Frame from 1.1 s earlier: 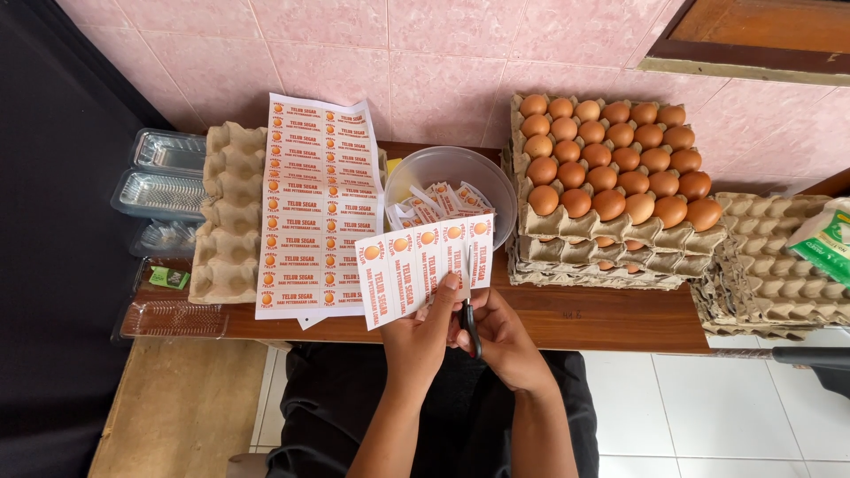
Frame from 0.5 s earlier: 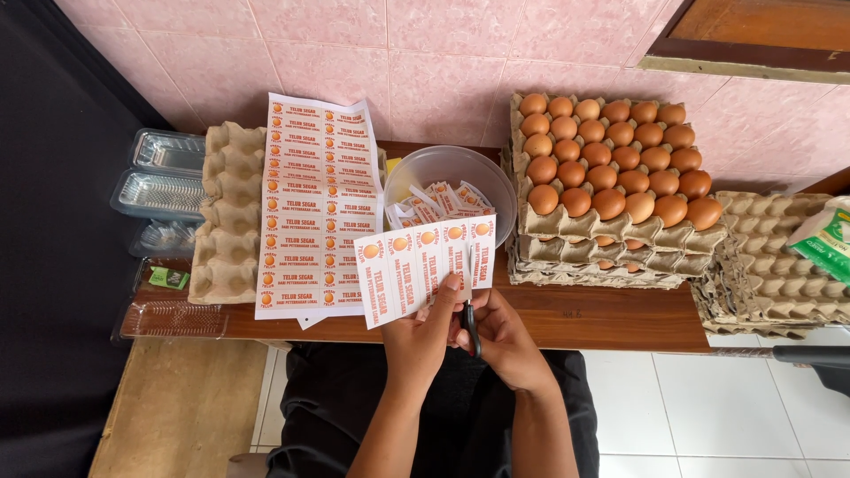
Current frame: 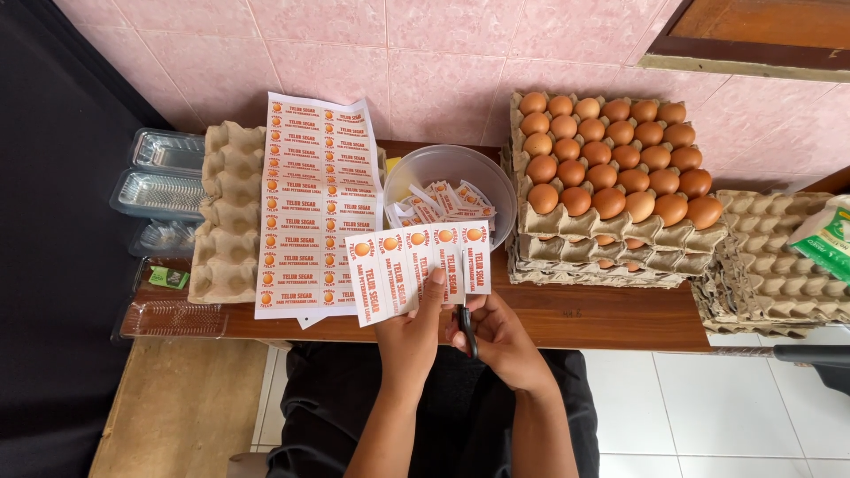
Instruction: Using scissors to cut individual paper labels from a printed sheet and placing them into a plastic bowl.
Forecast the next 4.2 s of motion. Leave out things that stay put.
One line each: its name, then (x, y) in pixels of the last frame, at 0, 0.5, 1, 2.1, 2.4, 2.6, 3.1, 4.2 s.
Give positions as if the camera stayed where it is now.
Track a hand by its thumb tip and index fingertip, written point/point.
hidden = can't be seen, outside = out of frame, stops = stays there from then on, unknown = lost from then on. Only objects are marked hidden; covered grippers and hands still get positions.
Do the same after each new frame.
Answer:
short strip of printed labels: (417, 271) (429, 276) (437, 278) stops
left hand: (439, 276)/(420, 249) (448, 283)/(429, 252) (457, 286)/(439, 255) (463, 277)/(443, 263) (462, 274)/(442, 264) (462, 273)/(442, 265) (462, 279)/(441, 268) (463, 280)/(445, 270)
right hand: (455, 338)/(466, 318) (454, 334)/(453, 278) (469, 330)/(457, 287) (459, 324)/(454, 290) (458, 322)/(453, 289) (457, 323)/(453, 291) (458, 323)/(455, 296) (460, 323)/(459, 297)

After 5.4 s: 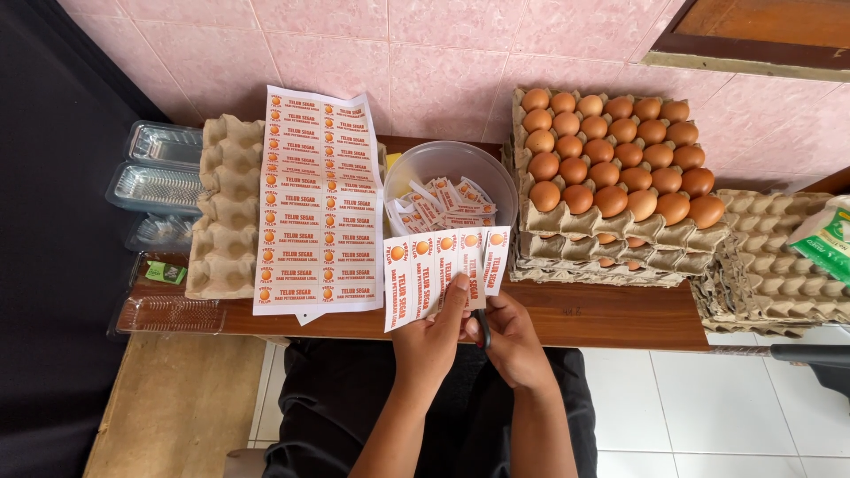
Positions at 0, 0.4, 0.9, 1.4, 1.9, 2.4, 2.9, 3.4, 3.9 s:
right hand: (459, 323)/(456, 294) (458, 321)/(457, 297) (460, 323)/(459, 300) (459, 320)/(458, 297) (474, 316)/(484, 259) (471, 315)/(477, 267) (466, 314)/(468, 281) (462, 312)/(464, 289) (462, 313)/(464, 291)

